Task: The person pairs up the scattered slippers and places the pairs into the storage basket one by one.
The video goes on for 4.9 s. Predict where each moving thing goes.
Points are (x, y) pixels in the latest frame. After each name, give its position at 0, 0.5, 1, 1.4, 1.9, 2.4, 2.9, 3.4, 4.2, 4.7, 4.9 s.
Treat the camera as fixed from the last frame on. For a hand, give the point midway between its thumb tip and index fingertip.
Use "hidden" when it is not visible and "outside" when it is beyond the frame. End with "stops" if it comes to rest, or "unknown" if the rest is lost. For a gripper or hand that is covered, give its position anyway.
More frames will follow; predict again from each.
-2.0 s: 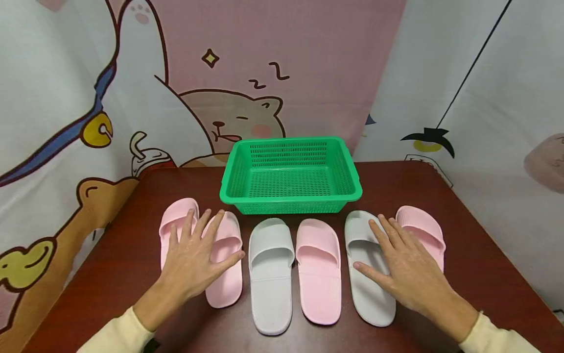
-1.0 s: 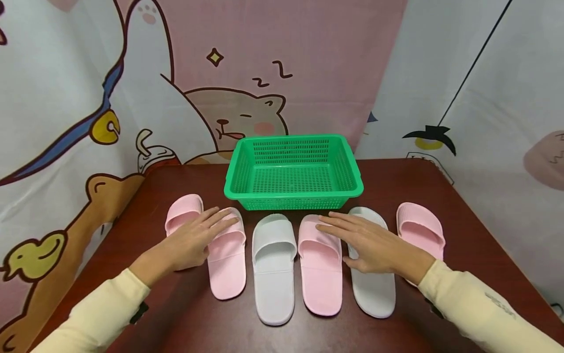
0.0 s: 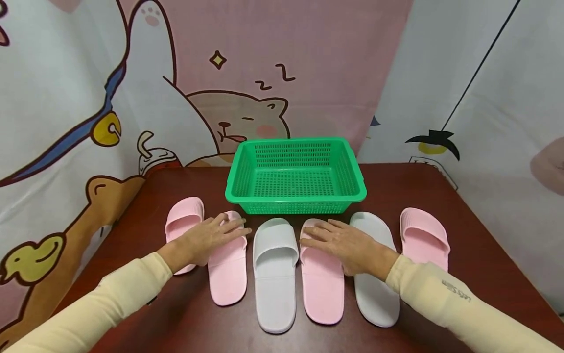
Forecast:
pink slipper: (227, 259) (227, 259) (227, 259) (232, 255) (252, 254) (257, 251) (259, 248) (262, 250) (267, 254) stops
pink slipper: (323, 272) (319, 268) (323, 270) (318, 267) (304, 260) (303, 245) (300, 244) (297, 246) (292, 249) stops
left hand: (235, 246) (233, 245) (231, 244) (236, 243) (248, 243) (260, 246) (265, 246) (269, 251) (276, 256) (279, 255) (281, 252)
right hand: (328, 253) (330, 252) (334, 252) (335, 249) (330, 251) (329, 238) (330, 242) (323, 244) (306, 249) (302, 246) (300, 243)

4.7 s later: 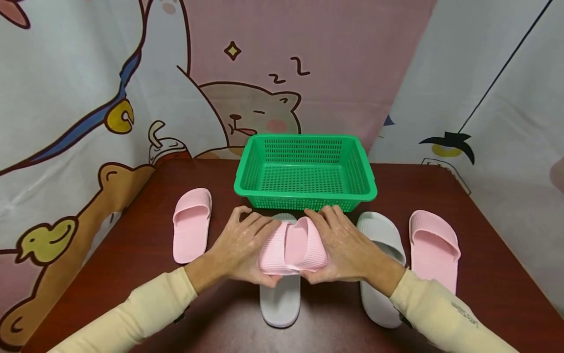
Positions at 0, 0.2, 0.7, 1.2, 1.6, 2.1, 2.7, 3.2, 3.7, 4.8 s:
pink slipper: (276, 251) (279, 248) (279, 242) (274, 242) (271, 238) (278, 230) (282, 198) (285, 175) (287, 165) (295, 184)
pink slipper: (300, 245) (300, 242) (306, 237) (305, 236) (304, 231) (310, 226) (316, 191) (314, 166) (315, 156) (317, 183)
left hand: (287, 251) (289, 248) (287, 244) (281, 245) (279, 239) (285, 232) (291, 199) (294, 176) (297, 166) (298, 181)
right hand: (310, 243) (308, 240) (317, 226) (347, 191) (367, 185) stops

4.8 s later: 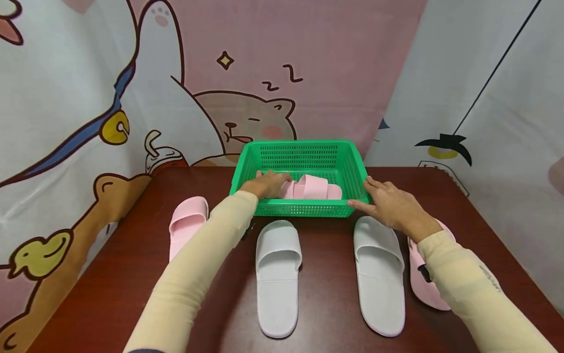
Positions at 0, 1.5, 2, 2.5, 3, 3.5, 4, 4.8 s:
left hand: (294, 187) (287, 178) (282, 167) (271, 176) (261, 203) (270, 251) (279, 251) (287, 254)
right hand: (362, 192) (364, 185) (362, 185) (362, 215) (371, 240) (387, 255) (390, 253) (384, 250)

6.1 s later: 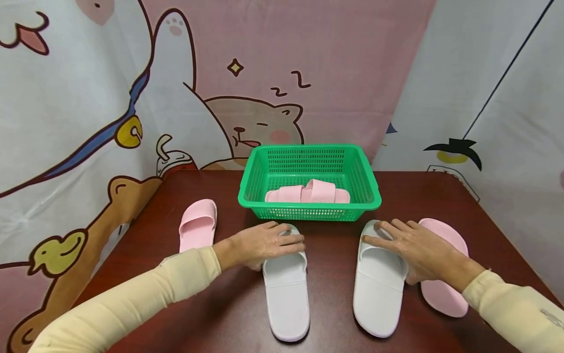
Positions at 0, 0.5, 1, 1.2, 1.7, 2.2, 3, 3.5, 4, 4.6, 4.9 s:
white slipper: (286, 282) (291, 283) (292, 276) (291, 274) (293, 270) (285, 259) (293, 256) (299, 256) (298, 257) (289, 257) (287, 258)
white slipper: (380, 279) (370, 280) (363, 275) (358, 269) (345, 259) (335, 249) (330, 251) (328, 251) (325, 250) (318, 251) (317, 252)
left hand: (290, 257) (287, 259) (282, 256) (281, 254) (281, 254) (285, 251) (299, 253) (307, 253) (306, 255) (296, 257) (294, 258)
right hand: (389, 262) (386, 261) (385, 258) (384, 257) (376, 253) (368, 244) (347, 250) (341, 251) (333, 249) (333, 229) (346, 207)

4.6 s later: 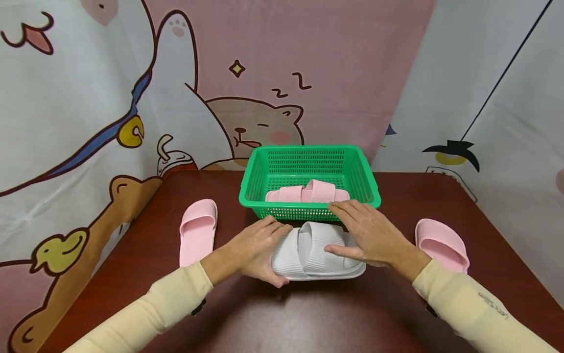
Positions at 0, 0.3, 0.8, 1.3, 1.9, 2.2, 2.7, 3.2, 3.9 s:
white slipper: (290, 256) (288, 257) (286, 258) (281, 246) (285, 208) (288, 191) (291, 176) (293, 169) (297, 165)
white slipper: (319, 250) (317, 251) (316, 252) (312, 239) (315, 198) (317, 182) (316, 167) (315, 162) (315, 159)
left hand: (297, 256) (295, 257) (292, 257) (287, 246) (291, 204) (294, 190) (297, 175) (298, 170) (299, 166)
right hand: (334, 228) (346, 207) (371, 194) unknown

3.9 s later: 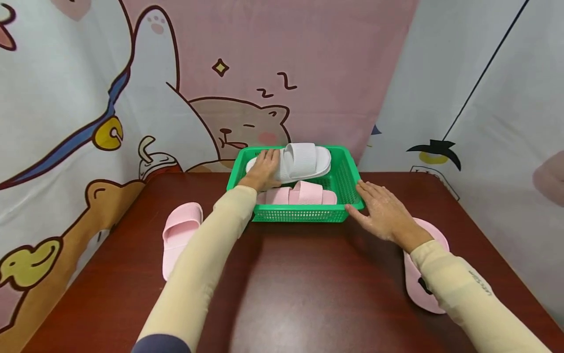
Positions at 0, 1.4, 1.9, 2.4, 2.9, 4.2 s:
white slipper: (302, 160) (303, 172) stops
left hand: (286, 167) (290, 173) (289, 172) (287, 167) (287, 174) (194, 216)
right hand: (358, 196) (358, 197) (358, 196) (353, 194) (341, 204) (416, 230)

